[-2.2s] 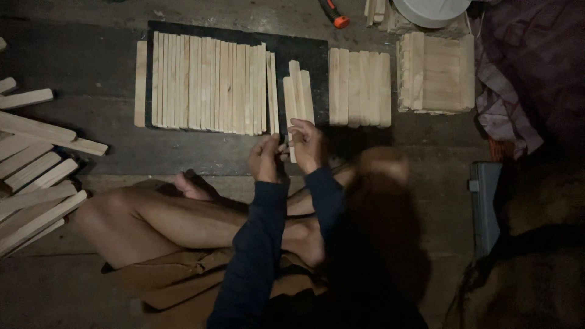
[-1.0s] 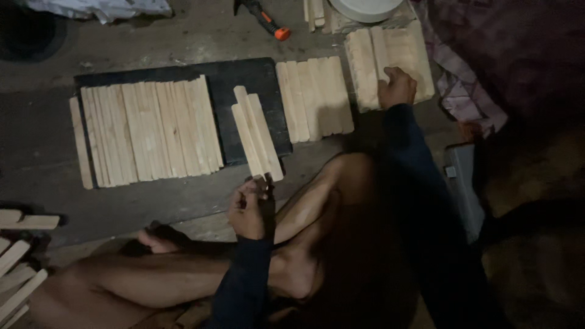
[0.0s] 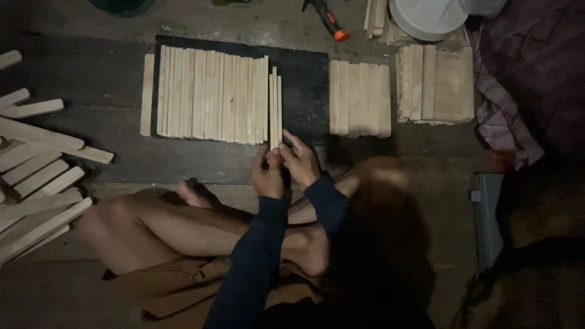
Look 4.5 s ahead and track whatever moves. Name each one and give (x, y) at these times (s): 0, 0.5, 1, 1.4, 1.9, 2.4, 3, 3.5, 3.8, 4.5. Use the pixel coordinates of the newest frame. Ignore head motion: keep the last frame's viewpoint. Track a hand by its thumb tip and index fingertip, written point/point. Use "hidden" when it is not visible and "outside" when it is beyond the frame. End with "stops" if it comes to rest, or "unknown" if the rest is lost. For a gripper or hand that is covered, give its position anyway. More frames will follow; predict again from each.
small bunch of pale wooden sticks: (275, 110) (274, 107) (278, 106) (274, 99) (273, 98) (276, 103) (276, 106) (286, 104) (297, 110) (294, 109)
left hand: (274, 148)/(264, 146) (277, 147)/(272, 151) (279, 139)/(279, 149) (276, 138)/(275, 147) (268, 135)/(269, 148) (270, 138)/(270, 148) (271, 144)/(270, 151) (273, 152)/(272, 154) (294, 148)/(292, 156) (283, 145)/(294, 153)
right hand: (281, 146)/(283, 133) (280, 142)/(283, 129) (286, 142)/(289, 137) (277, 138)/(280, 133) (276, 135)/(282, 131) (280, 142)/(283, 137) (276, 142)/(285, 137) (282, 141)/(292, 132) (295, 145)/(300, 135) (297, 142)/(300, 134)

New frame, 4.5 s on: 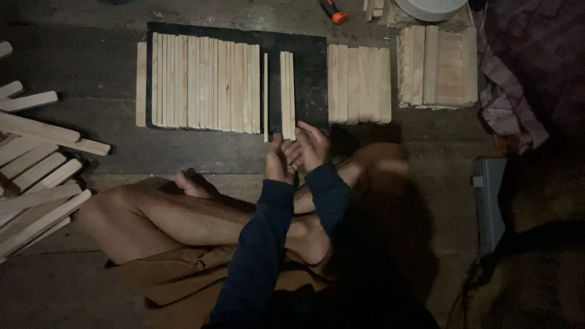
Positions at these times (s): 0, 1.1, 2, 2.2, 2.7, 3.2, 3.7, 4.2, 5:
pair of pale wooden sticks: (431, 65) (431, 65) (431, 65) (431, 65) (431, 65) (431, 65) (431, 65) (442, 59) (433, 61)
small bunch of pale wooden sticks: (287, 96) (300, 105) (284, 101) (273, 103) (291, 98) (415, 54) (432, 64) (434, 58) (421, 65)
flat pale wooden stick: hidden hidden (272, 102) (270, 104) (273, 105) (296, 102) stops
left hand: (279, 134)/(291, 142) (297, 146)/(291, 144) (276, 146)/(272, 141) (273, 147)/(270, 142) (276, 146)/(270, 145) (331, 152)/(322, 141) (313, 152)/(311, 147) (311, 153)/(312, 147) (264, 149)/(267, 152)
right hand: (293, 131)/(296, 123) (300, 136)/(307, 128) (281, 139)/(286, 129) (276, 138)/(279, 127) (285, 134)/(285, 125) (399, 95)/(405, 91) (442, 71)/(444, 68) (413, 65)/(440, 52) (341, 108)/(347, 111)

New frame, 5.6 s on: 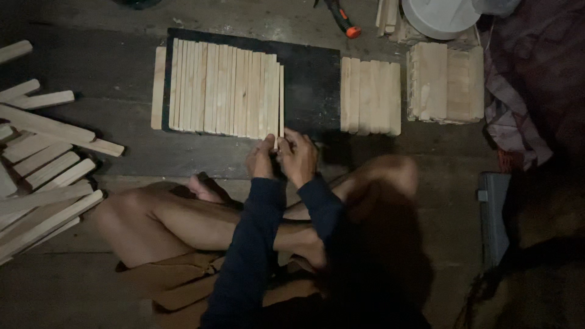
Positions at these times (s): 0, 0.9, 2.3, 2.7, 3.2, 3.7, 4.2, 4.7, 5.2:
small bunch of pale wooden sticks: hidden hidden (279, 108) (296, 111) (298, 110) (298, 110) (297, 110) (299, 109) (307, 127)
pair of pale wooden sticks: hidden hidden (300, 104) (313, 104) (314, 105) (313, 104) (312, 104) (311, 104) (318, 104)
left hand: (277, 134)/(274, 140) (273, 140)/(277, 150) (270, 144)/(283, 153) (298, 150)/(285, 152) (294, 156)/(283, 151) (292, 157)/(284, 151) (296, 149)/(285, 147) (298, 149)/(283, 146) (304, 174)/(285, 170)
right hand: (280, 139)/(285, 130) (280, 140)/(288, 130) (301, 139)/(307, 131) (312, 138)/(318, 131) (313, 138)/(320, 130) (310, 138)/(318, 131) (310, 138)/(317, 131) (309, 138)/(317, 131) (322, 141)/(330, 128)

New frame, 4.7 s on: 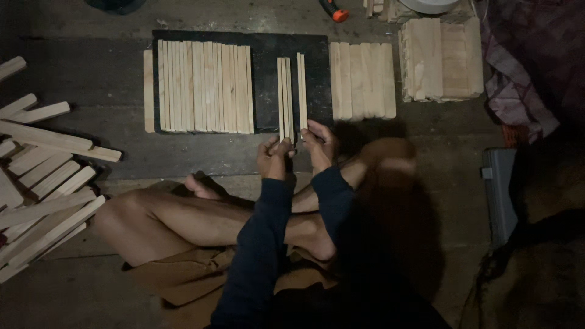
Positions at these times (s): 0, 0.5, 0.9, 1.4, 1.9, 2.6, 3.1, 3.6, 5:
small bunch of pale wooden sticks: (285, 101) (294, 118) (392, 88) (457, 55) (452, 57) stops
pair of pale wooden sticks: (302, 95) (306, 94) (310, 93) (310, 93) (308, 86) (263, 95) (295, 100) (288, 100) (298, 102)
thin pale wooden stick: hidden (284, 98) (284, 98) (287, 97) (300, 87) (256, 94) (262, 93) stops
left hand: (290, 141)/(276, 139) (298, 166)/(279, 163) (367, 157)/(354, 144) (292, 142)/(284, 144) (307, 128)/(298, 126) (264, 133)/(257, 140) (296, 142)/(294, 142) (291, 138)/(290, 139) (291, 145)/(292, 141)
right hand: (300, 129)/(309, 122) (311, 131)/(319, 117) (378, 115)/(384, 110) (453, 61)/(458, 55) (311, 127)/(313, 118) (278, 129)/(278, 119) (304, 135)/(305, 127) (300, 132)/(299, 124) (299, 135)/(307, 127)

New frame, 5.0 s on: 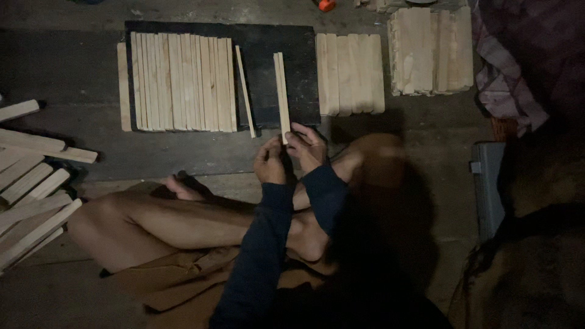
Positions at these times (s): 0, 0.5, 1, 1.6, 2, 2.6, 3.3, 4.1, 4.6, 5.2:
pair of pale wooden sticks: (282, 98) (280, 97) (280, 97) (294, 108) (309, 130) (328, 120) (465, 45) stops
left hand: (276, 142)/(277, 138) (292, 91)/(280, 81) (284, 94)/(275, 78) (309, 109)/(295, 100) (322, 140)/(314, 114) (320, 117)/(309, 92) (311, 162)/(310, 157) (310, 163)/(310, 156) (304, 162)/(306, 157) (299, 163)/(302, 156)
right hand: (285, 133)/(293, 124) (299, 136)/(300, 127) (295, 144)/(299, 132) (304, 137)/(309, 128) (316, 149)/(318, 143) (357, 148)/(364, 127) (458, 75)/(458, 77) (444, 77)/(447, 67) (419, 54)/(451, 37) (394, 58)/(436, 30)

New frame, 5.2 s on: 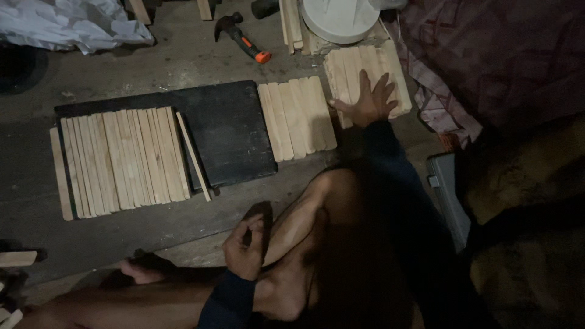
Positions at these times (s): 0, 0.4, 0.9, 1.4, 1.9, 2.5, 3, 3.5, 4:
thin pale wooden stick: (194, 156) (194, 156) (191, 156) (179, 152) stops
left hand: (257, 224)/(261, 215) (222, 225)/(226, 224) (178, 191)/(186, 200) (179, 194)/(186, 204) (182, 197)/(188, 206) (182, 197)/(186, 209) (178, 197)/(183, 207) (184, 196)/(188, 205) (167, 199)/(176, 209)
right hand: (332, 102)/(365, 72) (330, 100)/(358, 76) (202, 202)/(210, 183) (188, 197)/(194, 182) (188, 197)/(197, 183) (185, 198)/(195, 185) (186, 196)/(198, 183) (186, 198)/(197, 185) (181, 199)/(197, 182)

